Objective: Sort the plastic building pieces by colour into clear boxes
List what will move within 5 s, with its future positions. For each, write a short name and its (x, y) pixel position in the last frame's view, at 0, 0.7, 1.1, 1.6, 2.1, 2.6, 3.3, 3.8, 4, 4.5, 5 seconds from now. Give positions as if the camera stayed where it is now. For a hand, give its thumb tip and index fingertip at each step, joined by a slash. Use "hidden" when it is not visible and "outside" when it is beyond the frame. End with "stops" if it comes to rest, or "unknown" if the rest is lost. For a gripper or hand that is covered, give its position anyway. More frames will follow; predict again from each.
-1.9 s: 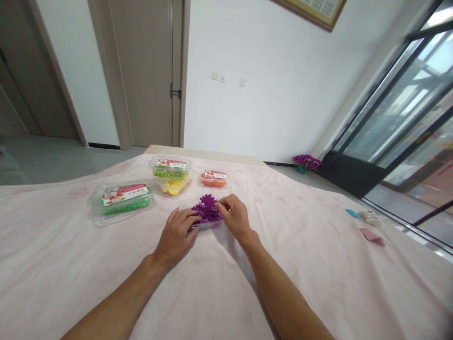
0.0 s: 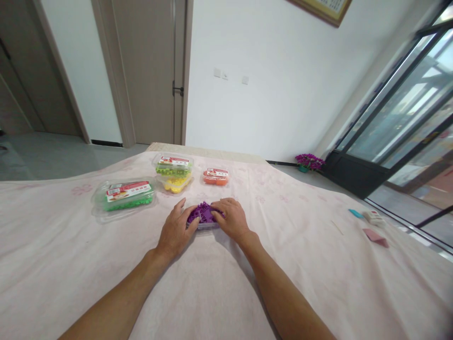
clear labelled lid: (126, 192) (126, 192) (126, 192) (126, 192) (126, 192) (126, 190) (213, 215) (216, 208) (212, 208) stops
left hand: (196, 217)/(195, 206) (203, 226)/(209, 214) (205, 225)/(209, 215) (193, 217)/(196, 201) (179, 210)/(183, 201) (135, 202)/(144, 190) (198, 219)/(205, 211) (213, 224)/(216, 215) (196, 213)/(195, 202) (196, 218)/(192, 220) (193, 221)/(190, 211)
right hand: (213, 211)/(210, 209) (216, 212)/(210, 207) (218, 209)/(211, 203) (240, 200)/(234, 199) (236, 202)/(229, 203) (233, 204)/(227, 205) (236, 202)/(230, 201) (229, 200)/(223, 199) (226, 202)/(221, 199) (224, 200)/(218, 198) (224, 198)/(219, 199)

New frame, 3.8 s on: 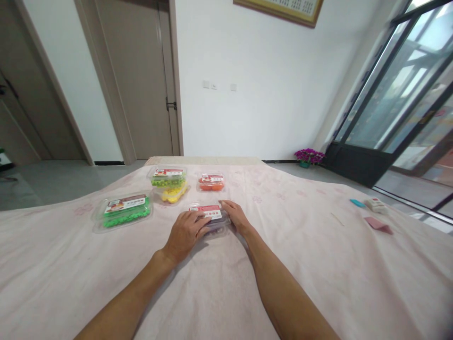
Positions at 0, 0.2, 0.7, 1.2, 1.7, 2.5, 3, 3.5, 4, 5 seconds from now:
clear box of purple pieces: (210, 224) (206, 225) (203, 224) (204, 226) (205, 225) (203, 229) (204, 220) (230, 206) stops
clear labelled lid: (207, 212) (204, 212) (201, 215) (203, 216) (203, 216) (202, 218) (204, 212) (230, 199) stops
left hand: (207, 228)/(210, 220) (189, 220)/(188, 209) (190, 224)/(187, 227) (188, 227)/(185, 218) (187, 228)/(185, 217) (185, 227)/(182, 215) (190, 221)/(183, 211) (193, 234)/(197, 223) (166, 255)/(165, 238) (163, 255)/(163, 238)
right hand: (222, 203)/(217, 203) (220, 205)/(216, 203) (218, 204)/(212, 203) (218, 202)/(213, 204) (217, 202)/(214, 205) (217, 205)/(217, 208) (217, 210)/(217, 207) (240, 199)/(241, 202) unknown

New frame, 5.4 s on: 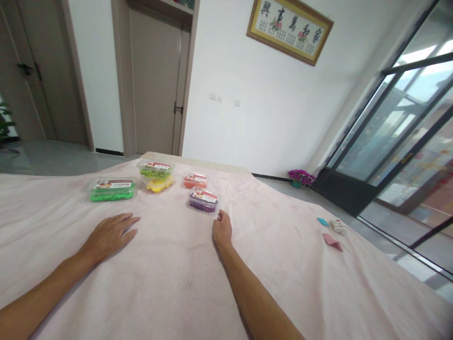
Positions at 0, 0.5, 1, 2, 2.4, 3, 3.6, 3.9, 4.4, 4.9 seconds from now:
clear box of purple pieces: (204, 201) (204, 201) (204, 201) (204, 201) (203, 200) (223, 195) stops
clear labelled lid: (205, 195) (205, 195) (205, 195) (205, 195) (204, 195) (224, 190) stops
clear box of orange pieces: (196, 180) (196, 180) (196, 180) (196, 180) (196, 180) (196, 180) (196, 181) (206, 182) (216, 184) (218, 183)
right hand: (218, 222)/(220, 211) (219, 223)/(220, 212) (220, 223)/(222, 212) (212, 224)/(205, 209) (201, 203)/(197, 192) (228, 200)/(220, 192) (183, 183)/(185, 175) (199, 182)/(197, 179) (208, 184)/(210, 179) (211, 184)/(210, 181)

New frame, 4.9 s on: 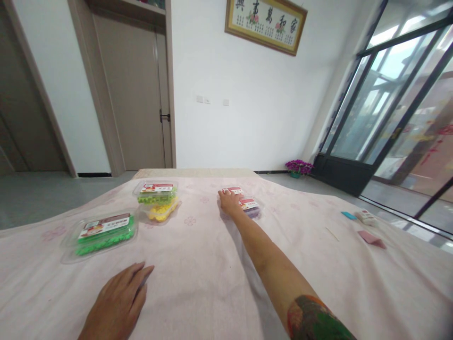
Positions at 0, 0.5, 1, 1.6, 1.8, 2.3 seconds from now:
clear box of lime green pieces: (157, 194) (157, 194) (179, 192) (207, 208) (208, 209) (212, 215)
left hand: (143, 286)/(152, 269) (141, 286)/(152, 269) (141, 285)/(153, 268) (142, 285)/(152, 266) (141, 272)/(148, 252) (172, 209)/(158, 194)
right hand: (224, 198)/(222, 195) (176, 199)/(171, 187) (194, 190)/(191, 189) (216, 210)/(209, 203) (214, 212)/(207, 208) (230, 230)/(223, 215)

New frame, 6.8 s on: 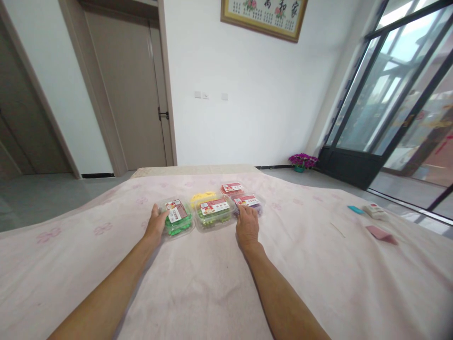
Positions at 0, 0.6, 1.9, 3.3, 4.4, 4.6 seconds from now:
left hand: (171, 208)/(158, 201) (152, 216)/(150, 214) (74, 286)/(77, 267) (68, 287)/(71, 273) (68, 290)/(74, 271) (69, 288)/(75, 271)
right hand: (241, 214)/(238, 205) (260, 221)/(260, 212) (217, 258)/(220, 250) (218, 261)/(221, 250) (218, 260)/(215, 249) (196, 260)/(186, 247)

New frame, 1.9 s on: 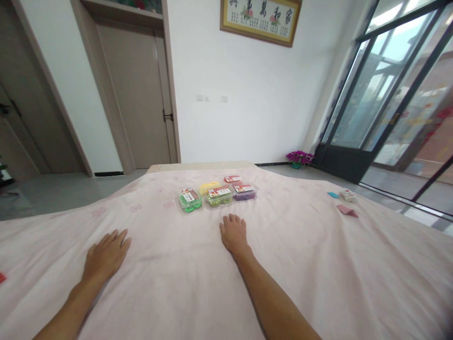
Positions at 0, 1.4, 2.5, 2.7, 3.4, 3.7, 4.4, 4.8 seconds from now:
clear box of green pieces: (190, 201) (190, 201) (190, 201) (190, 201) (180, 212) (176, 219) (173, 220) (176, 218)
clear labelled lid: (189, 195) (189, 195) (189, 195) (189, 195) (181, 205) (177, 212) (176, 207) (175, 208)
left hand: (127, 241)/(125, 231) (125, 240)/(123, 234) (125, 242)/(124, 234) (125, 241)/(124, 234) (138, 237)/(139, 227) (160, 217)/(159, 213) (174, 215)/(160, 205) (176, 214)/(158, 203)
right hand: (222, 224)/(224, 220) (223, 226)/(225, 220) (223, 225)/(220, 220) (208, 224)/(201, 216) (180, 219)/(180, 218) (168, 232)/(170, 224) (182, 218)/(177, 212) (189, 210)/(185, 204)

